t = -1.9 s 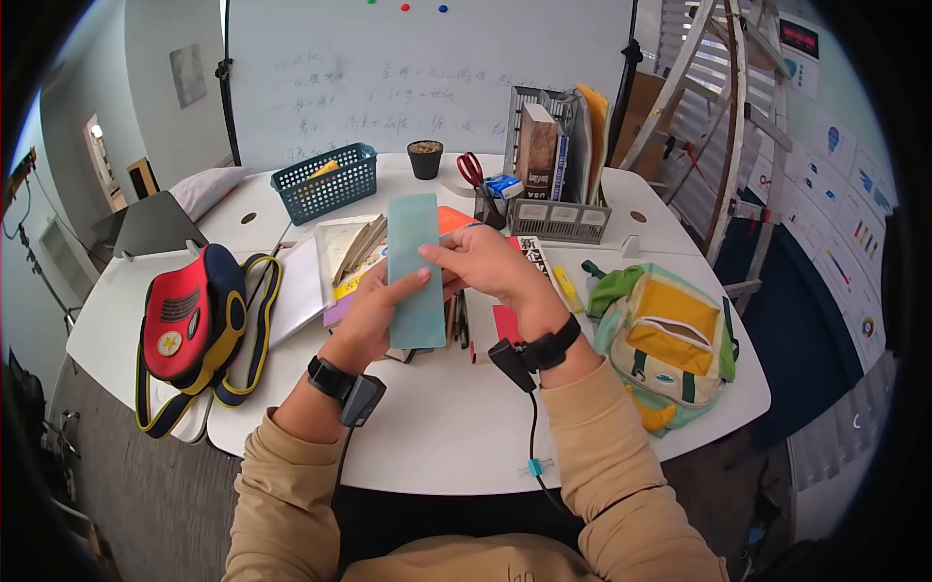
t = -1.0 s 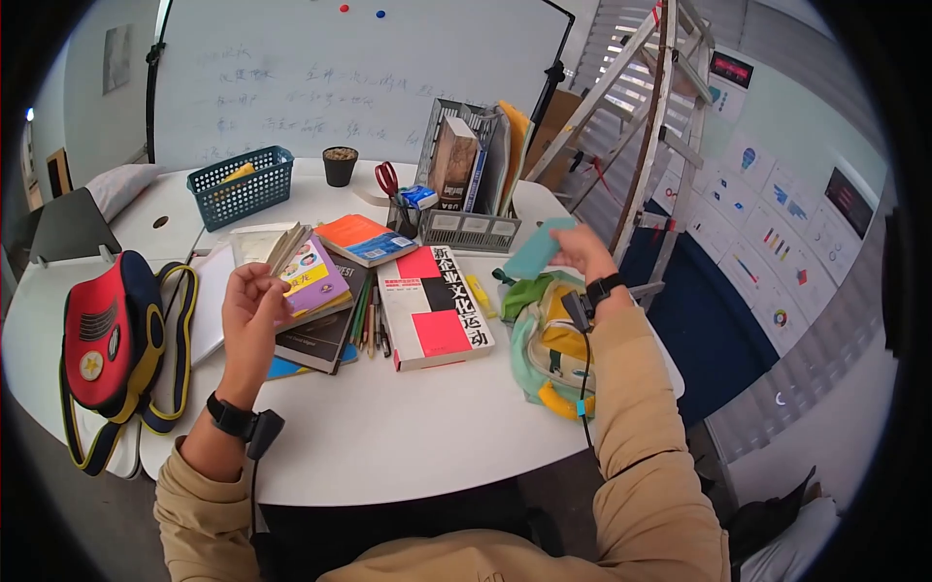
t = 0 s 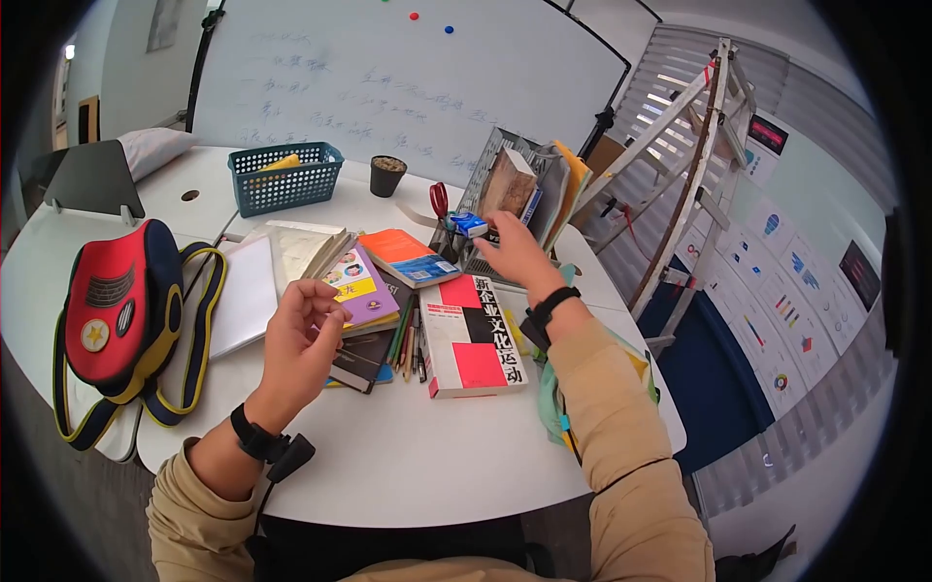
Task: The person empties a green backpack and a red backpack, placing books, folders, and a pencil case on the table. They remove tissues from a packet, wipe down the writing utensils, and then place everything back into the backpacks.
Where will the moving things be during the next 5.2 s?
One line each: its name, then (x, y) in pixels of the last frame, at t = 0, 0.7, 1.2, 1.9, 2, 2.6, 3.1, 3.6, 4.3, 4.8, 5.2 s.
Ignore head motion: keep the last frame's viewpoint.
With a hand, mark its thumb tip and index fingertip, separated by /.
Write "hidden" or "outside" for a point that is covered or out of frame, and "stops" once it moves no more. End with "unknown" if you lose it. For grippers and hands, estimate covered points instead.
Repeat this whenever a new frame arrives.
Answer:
blue tissue packet: (469, 224) (471, 201) (393, 316) (397, 308) (401, 306) (401, 308) (387, 315) (384, 317) (379, 314) (379, 313) (346, 286)
left hand: (341, 313)/(333, 293) (332, 310)/(326, 287) (374, 328)/(370, 313) (361, 322)/(359, 311) (366, 329)/(360, 314) (368, 329)/(372, 313) (362, 323)/(364, 306) (361, 320)/(355, 317) (356, 311)/(359, 313) (356, 311)/(354, 307) (331, 294)/(328, 292)
right hand: (477, 245)/(486, 219) (482, 206)/(481, 201) (418, 314)/(405, 306) (413, 323)/(412, 295) (415, 314)/(413, 304) (415, 308)/(402, 326) (393, 340)/(390, 342) (402, 330)/(414, 294) (420, 339)/(415, 299) (418, 320)/(416, 313) (434, 304)/(431, 299)

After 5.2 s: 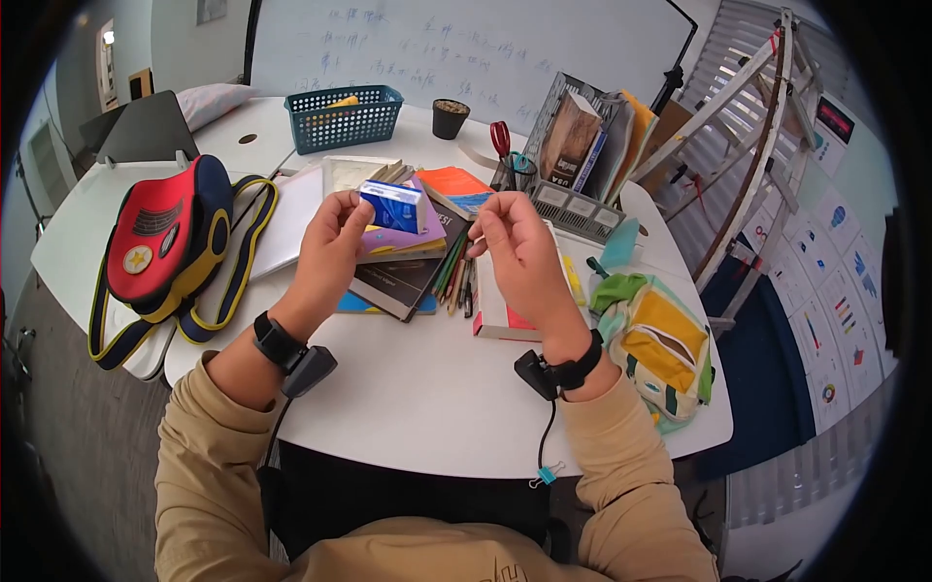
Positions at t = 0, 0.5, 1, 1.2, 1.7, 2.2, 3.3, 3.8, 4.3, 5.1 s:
blue tissue packet: (392, 207) (442, 261) (436, 256) (436, 257) (445, 251) (489, 216) (460, 261) (453, 254) (437, 241) (429, 231)
white tissue: hidden hidden hidden hidden (409, 233) (468, 265) hidden hidden hidden (466, 276)
left hand: (373, 211)/(372, 210) (418, 258)/(416, 248) (412, 249)/(406, 242) (415, 250)/(405, 245) (389, 222)/(380, 221) (441, 258)/(427, 226) (439, 255)/(435, 239) (432, 248)/(424, 244) (408, 226)/(404, 222) (404, 225)/(400, 216)
right hand: (478, 220)/(476, 217) (445, 246)/(421, 247) (445, 238)/(419, 240) (446, 239)/(419, 251) (454, 232)/(433, 227) (507, 194)/(477, 210) (462, 233)/(444, 261) (463, 232)/(446, 254) (457, 242)/(448, 266) (457, 231)/(462, 238)

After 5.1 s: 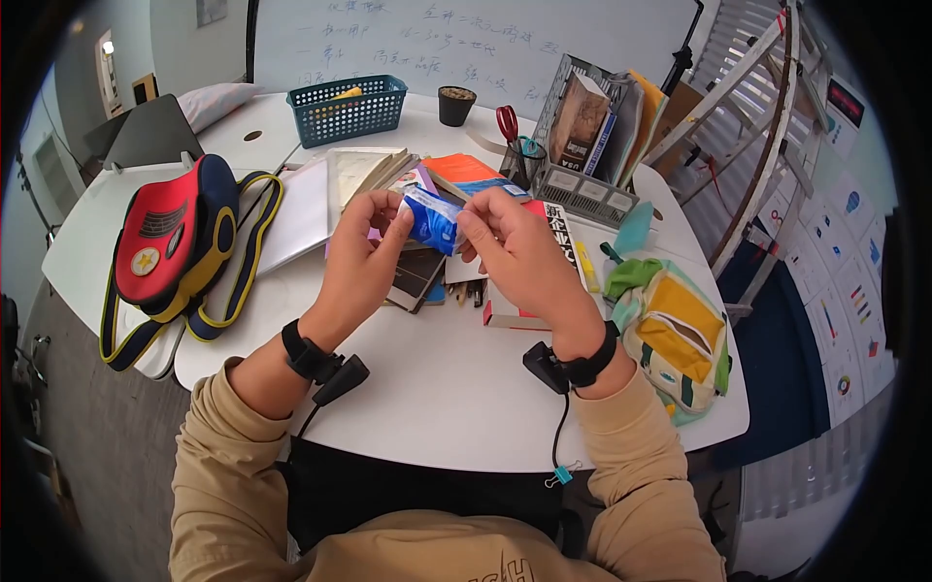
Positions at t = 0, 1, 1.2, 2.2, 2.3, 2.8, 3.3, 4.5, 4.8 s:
blue tissue packet: (431, 220) (462, 187) (494, 171) (479, 212) (499, 182) (507, 189) (457, 246) (460, 168) (460, 168)
white tissue: hidden (393, 193) (441, 221) (464, 225) stops
white tissue: hidden hidden hidden (420, 198) (405, 181) (495, 265) stops
thick brown book: (580, 122) (580, 122) (580, 122) (580, 122) (580, 122) (580, 122) (580, 122) (571, 104) (566, 70)
left hand: (406, 214)/(402, 206) (369, 184)/(370, 194) (425, 222)/(415, 218) (398, 193)/(400, 204) (373, 181)/(379, 191) (446, 237)/(435, 213) (442, 240)/(433, 223) (413, 253)/(405, 230) (418, 257)/(410, 236)
right hand: (459, 219)/(466, 226) (504, 195)/(508, 201) (533, 175)/(537, 185) (516, 203)/(522, 210) (539, 183)/(541, 192) (542, 189)/(544, 202) (485, 234)/(496, 241) (569, 115)/(601, 120) (587, 79)/(626, 79)

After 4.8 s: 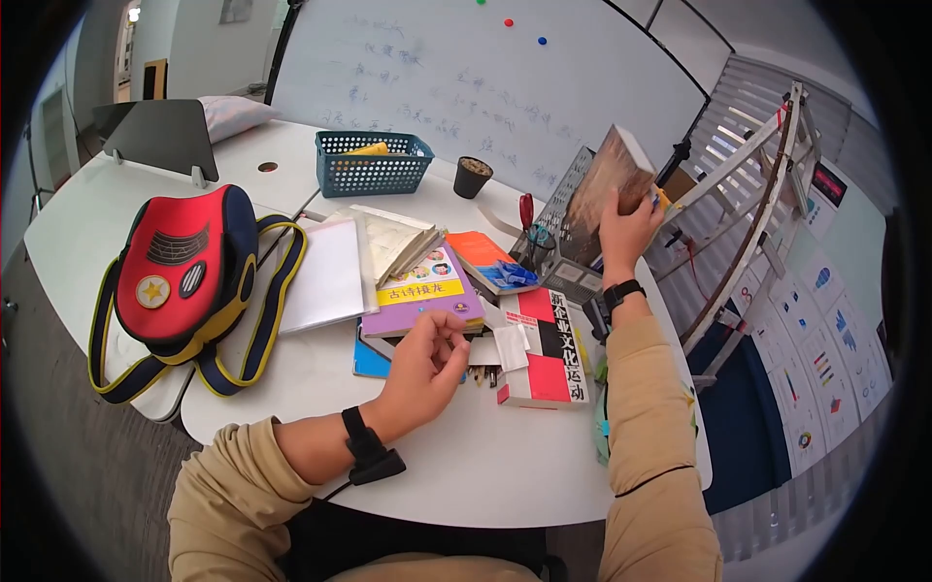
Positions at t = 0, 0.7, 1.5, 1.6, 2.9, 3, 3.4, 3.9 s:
thick brown book: (607, 189) (459, 238) (466, 260) (466, 260) hidden hidden hidden hidden
white book with blue spine: hidden (534, 242) (539, 301) (539, 301) hidden hidden hidden hidden
yellow and grey zip folders: (660, 204) (660, 204) (641, 222) (644, 219) (509, 279) (502, 283) (482, 280) (473, 267)
grey plastic file rack: (571, 233) (571, 233) (571, 233) (571, 233) (571, 233) (571, 233) (593, 231) (594, 232)
left hand: (466, 349)/(459, 329) (462, 343)/(457, 330) (469, 346)/(461, 337) (468, 345)/(461, 337) (469, 360)/(463, 338) (468, 363)/(463, 340) (446, 335)/(453, 340) (412, 312)/(424, 317)
right hand: (614, 190)/(646, 192) (565, 205)/(564, 192) (648, 216)/(657, 224) (657, 215)/(660, 224) (505, 343)/(521, 314) (510, 348)/(518, 326) (597, 282)/(598, 269) (604, 276)/(602, 267)

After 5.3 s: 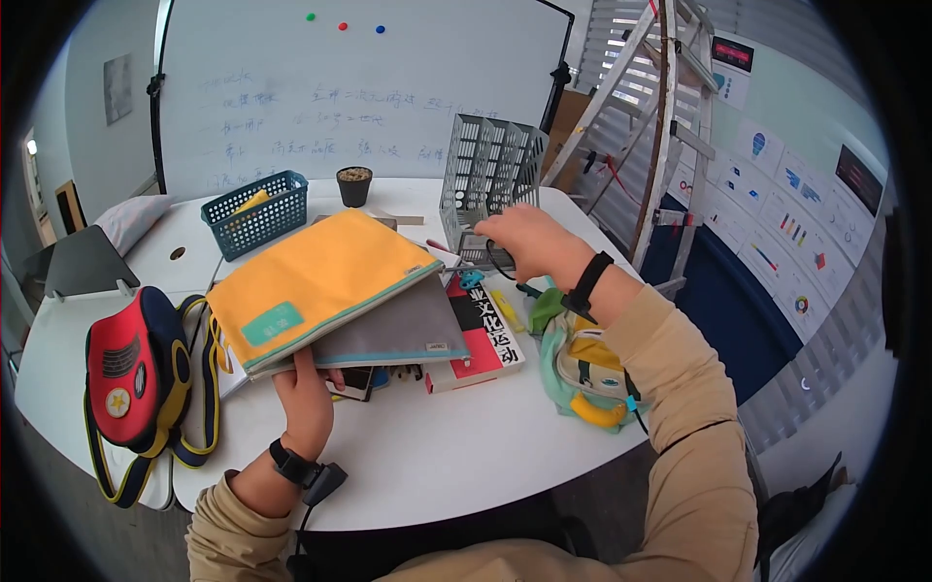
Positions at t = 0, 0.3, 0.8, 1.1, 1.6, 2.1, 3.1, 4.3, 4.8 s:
yellow and grey zip folders: (320, 287) (321, 286) (321, 289) (320, 287) (320, 290) (311, 289) (341, 272) (371, 281) (394, 275)
black mesh pen holder: (505, 255) (521, 244) (518, 267) (511, 275) (504, 273) stops
left hand: (303, 338)/(316, 343) (306, 339)/(318, 342) (329, 345)/(328, 344) (329, 344)/(331, 345) (327, 347)/(330, 349) (372, 362)/(376, 372) (295, 331)/(288, 301) (249, 307)/(266, 278) (288, 275)/(296, 262)
right hand: (517, 272)/(484, 236) (511, 258)/(506, 208) (520, 275)/(535, 246) (514, 281)/(525, 252) (497, 277)/(510, 241) (403, 347)/(367, 291) (363, 345)/(338, 284) (416, 342)/(399, 303) (462, 293)/(464, 264)

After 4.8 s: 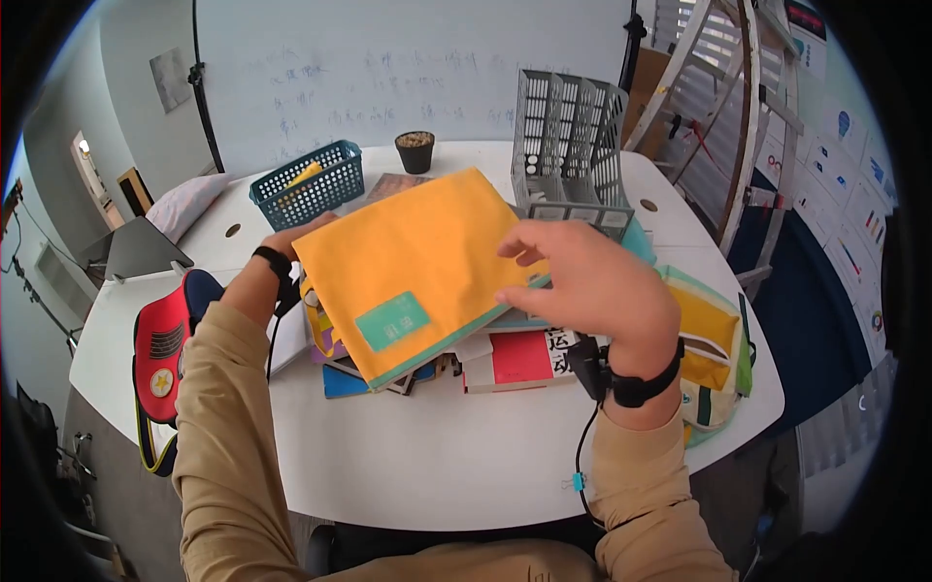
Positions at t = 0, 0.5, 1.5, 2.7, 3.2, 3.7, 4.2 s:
thick brown book: (393, 188) (393, 188) (393, 188) (393, 188) (393, 188) (401, 282) (391, 278)
yellow and grey zip folders: (419, 274) (424, 276) (420, 308) (420, 308) (399, 314) (386, 269) (388, 276)
worn white booklet: hidden (304, 205) (336, 149) (405, 267) (395, 262) (378, 244) (384, 242)
left hand: (337, 253)/(345, 239) (291, 216)/(290, 195) (290, 101)/(291, 115) (283, 284)/(277, 275) (330, 312)/(315, 280) (347, 321)/(313, 270) (347, 319)/(298, 267)
right hand: (509, 294)/(517, 255) (518, 284)/(525, 249) (533, 292)/(535, 254) (521, 328)/(508, 268) (476, 342)/(424, 267) (453, 287)/(429, 259) (457, 290)/(431, 253)

